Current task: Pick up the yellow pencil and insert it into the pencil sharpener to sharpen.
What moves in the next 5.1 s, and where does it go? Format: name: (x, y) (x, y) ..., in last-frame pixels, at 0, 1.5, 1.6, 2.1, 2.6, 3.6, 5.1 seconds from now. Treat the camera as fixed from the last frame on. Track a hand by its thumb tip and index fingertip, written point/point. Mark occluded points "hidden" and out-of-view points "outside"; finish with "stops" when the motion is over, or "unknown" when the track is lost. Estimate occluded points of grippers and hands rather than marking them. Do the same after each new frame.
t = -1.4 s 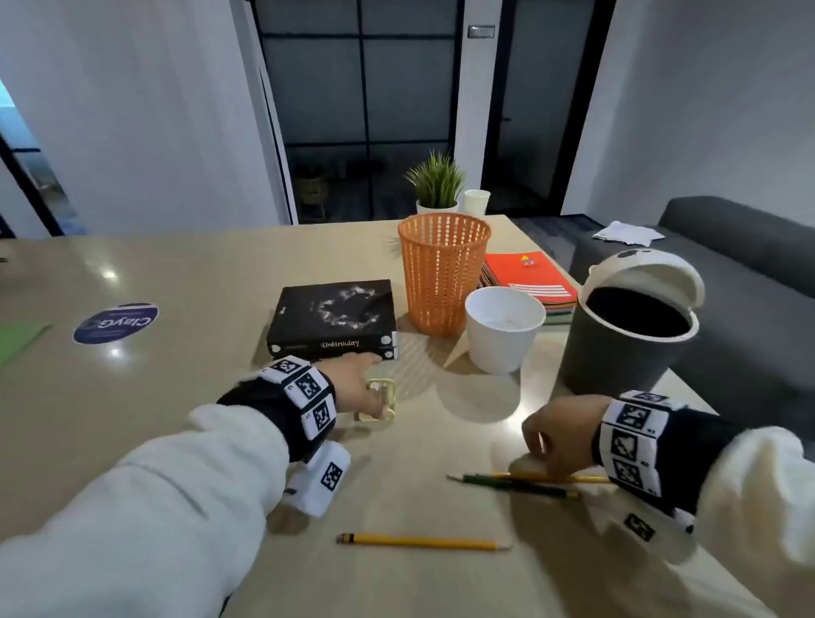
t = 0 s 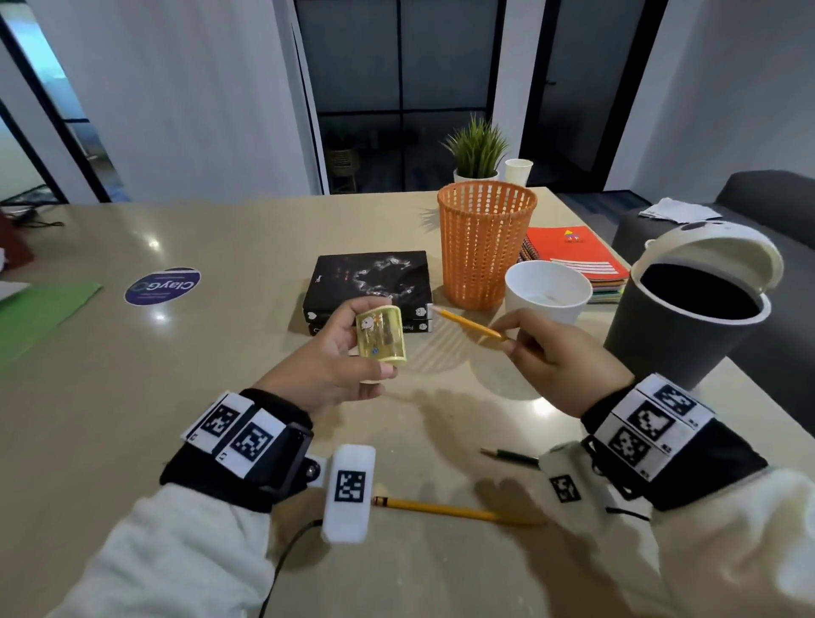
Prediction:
yellow pencil sharpener: (381, 334) (376, 347) (382, 349) (363, 342) (358, 351) (367, 351) (364, 363)
yellow pencil: (490, 334) (456, 365) (456, 369) (443, 367) (436, 368) (429, 375) (442, 368)
left hand: (392, 373)/(394, 307) (377, 342)/(372, 317) (382, 343)/(378, 319) (365, 337)/(365, 310) (361, 344)/(365, 321) (376, 354)/(378, 325) (364, 351)/(370, 337)
right hand: (503, 342)/(489, 333) (466, 369)/(459, 367) (462, 369)/(453, 373) (447, 372)/(445, 369) (451, 366)/(458, 382) (430, 365)/(435, 390) (451, 370)/(456, 378)

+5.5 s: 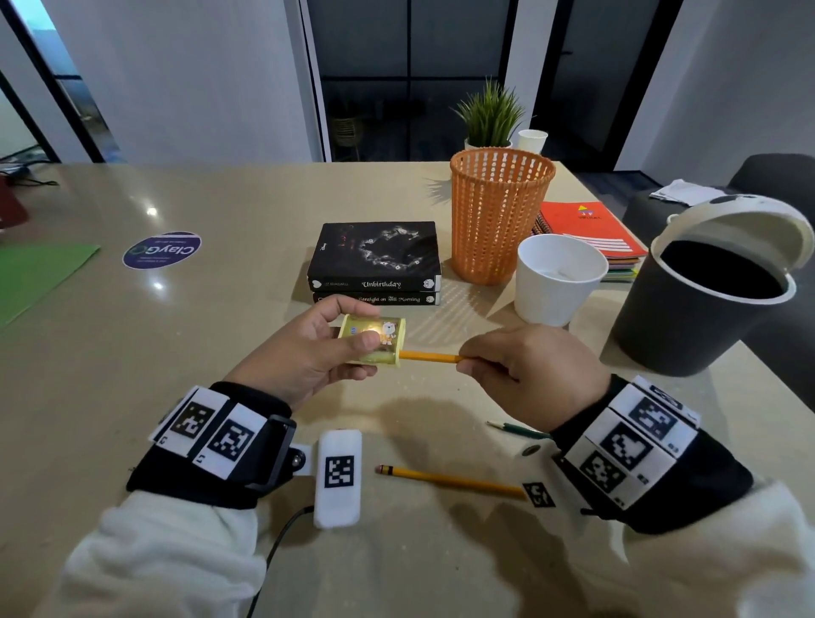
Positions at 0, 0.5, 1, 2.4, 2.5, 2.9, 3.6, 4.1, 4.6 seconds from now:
yellow pencil sharpener: (372, 340) (358, 328) (358, 328) (350, 326) (351, 325) (363, 329) (357, 328) (351, 332) (360, 331)
yellow pencil: (453, 359) (444, 341) (444, 354) (441, 349) (444, 345) (450, 349) (445, 345) (437, 353) (447, 353)
left hand: (384, 341)/(381, 313) (370, 326)/(366, 301) (365, 337)/(371, 300) (372, 336)/(353, 298) (371, 329)/(353, 296) (367, 329)/(366, 302) (361, 321)/(360, 304) (367, 334)/(357, 305) (364, 323)/(367, 299)
right hand: (460, 357)/(458, 372) (472, 343)/(471, 346) (460, 354)/(463, 367) (473, 350)/(479, 365) (470, 354)/(474, 350) (473, 353)/(473, 362) (463, 354)/(463, 353) (460, 355)/(457, 365) (458, 358)/(456, 336)

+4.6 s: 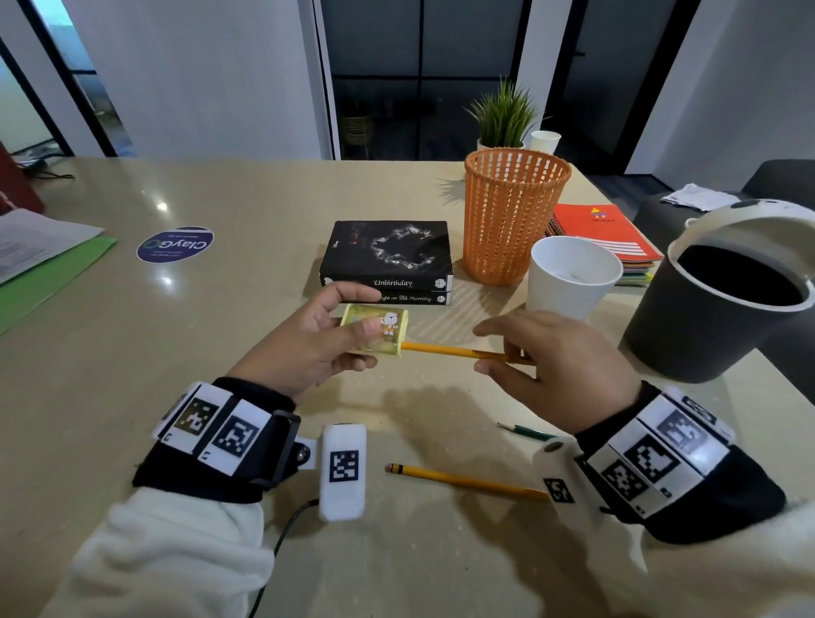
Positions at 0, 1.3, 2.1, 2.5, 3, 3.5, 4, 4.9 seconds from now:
yellow pencil sharpener: (374, 329) (351, 320) (373, 335) (376, 336) (369, 336) (373, 338) (365, 327) (382, 326)
yellow pencil: (461, 353) (467, 347) (459, 358) (462, 360) (457, 360) (453, 372) (450, 348) (467, 348)
left hand: (379, 321)/(382, 297) (364, 328)/(363, 292) (393, 348)/(386, 308) (392, 357)/(391, 308) (386, 361)/(387, 311) (391, 364)/(394, 312) (375, 338)/(373, 303) (390, 356)/(386, 287)
right hand: (473, 358)/(471, 336) (496, 358)/(486, 350) (475, 361)/(467, 366) (469, 367)/(466, 357) (471, 362)/(482, 371) (457, 377)/(473, 386) (461, 348)/(458, 356) (468, 352)/(486, 358)

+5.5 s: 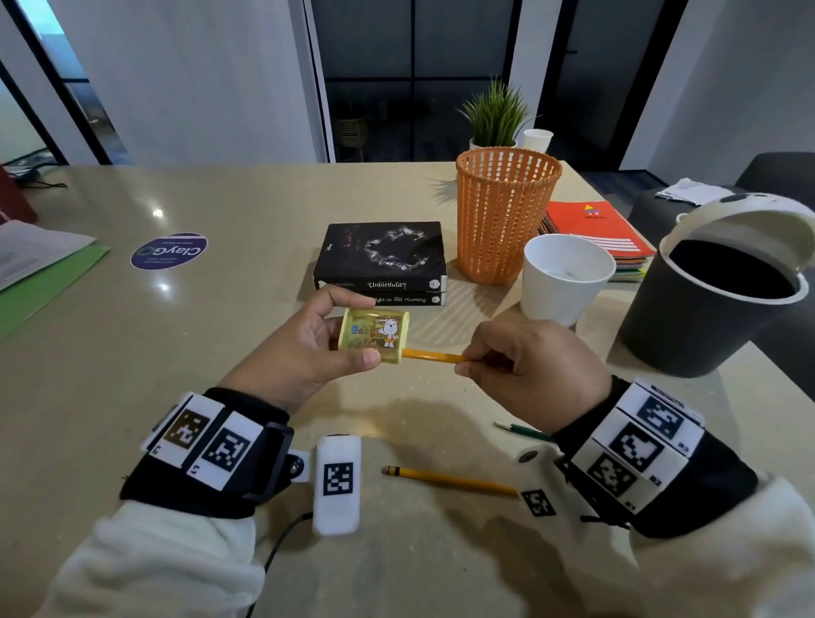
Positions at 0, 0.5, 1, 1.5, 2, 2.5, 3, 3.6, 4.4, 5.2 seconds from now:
yellow pencil: (457, 359) (454, 365) (450, 353) (451, 372) (455, 355) (457, 366) (459, 372) (471, 342) (456, 356) (456, 355)
left hand: (384, 367)/(377, 308) (378, 366)/(375, 311) (385, 358)/(376, 312) (385, 370)/(378, 316) (373, 354)/(372, 315) (381, 372)/(382, 324) (393, 374)/(388, 319) (387, 351)/(390, 310) (382, 364)/(378, 309) (368, 360)/(373, 307)
right hand: (457, 365)/(471, 369) (450, 367)/(469, 375) (455, 356)/(465, 366) (444, 373)/(455, 384) (453, 378)/(458, 359) (459, 365)/(465, 378) (456, 374)/(460, 388) (478, 344)/(478, 346) (462, 357)/(462, 368) (461, 364)/(463, 361)

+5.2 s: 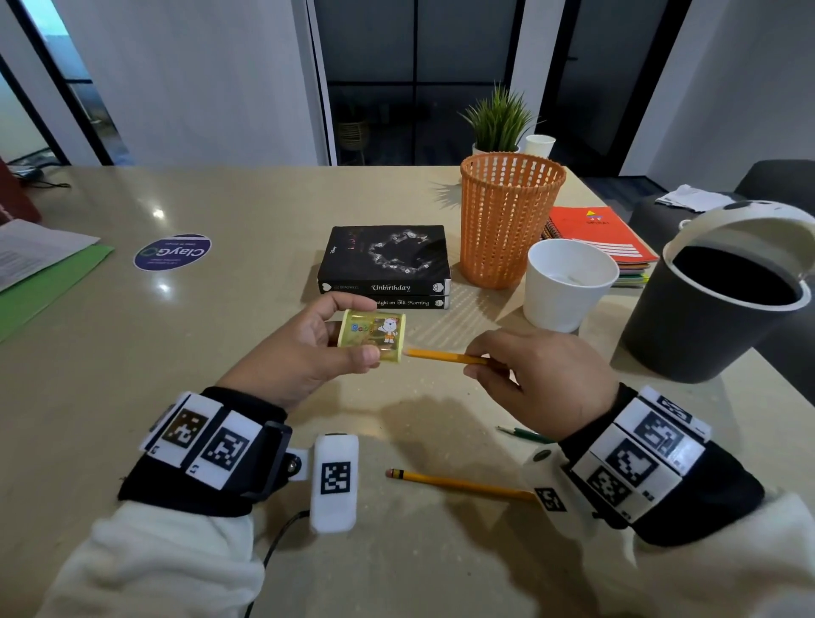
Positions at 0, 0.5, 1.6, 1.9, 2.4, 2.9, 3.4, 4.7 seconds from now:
yellow pencil sharpener: (372, 335) (374, 341) (359, 342) (363, 342) (360, 343) (374, 351) (370, 358) (362, 372)
yellow pencil: (462, 358) (458, 363) (468, 349) (470, 350) (469, 346) (461, 350) (453, 361) (447, 374)
left hand: (376, 362)/(379, 310) (383, 374)/(373, 315) (359, 374)/(361, 316) (367, 375)/(370, 316) (363, 371)/(372, 315) (386, 386)/(390, 323) (377, 382)/(387, 333) (386, 378)/(379, 351)
right hand: (467, 368)/(468, 364) (464, 364)/(471, 373) (475, 357)/(472, 354) (476, 357)/(470, 355) (478, 353)/(473, 350) (468, 349)/(463, 354) (455, 360)/(449, 364) (453, 378)/(465, 389)

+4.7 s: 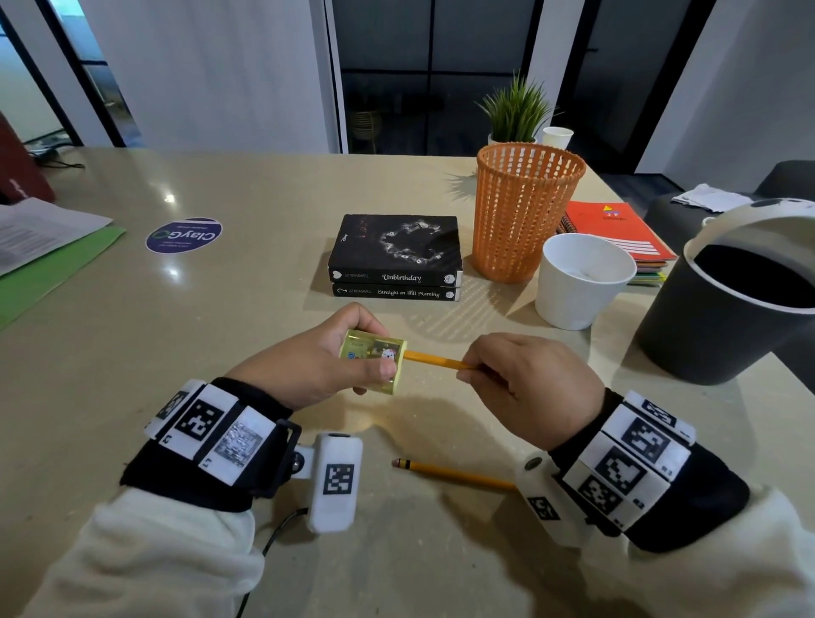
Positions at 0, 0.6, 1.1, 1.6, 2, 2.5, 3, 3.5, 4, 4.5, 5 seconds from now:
yellow pencil sharpener: (373, 361) (375, 365) (368, 365) (366, 364) (360, 361) (365, 364) (364, 364) (366, 364) (329, 342) stops
left hand: (398, 367)/(391, 340) (402, 375)/(393, 344) (382, 384)/(387, 349) (376, 383)/(382, 347) (371, 381)/(378, 344) (377, 385)/(382, 349) (376, 381)/(382, 346) (376, 383)/(385, 346) (341, 364)/(345, 319) stops
right hand: (465, 370)/(477, 382) (456, 367)/(459, 375) (441, 392)/(450, 359) (458, 387)/(478, 393) (449, 365)/(452, 368) (453, 383)/(478, 389) (443, 370)/(457, 368) (457, 375)/(464, 388) (470, 369)/(477, 380) (467, 377)/(487, 373) (465, 383)/(483, 371)

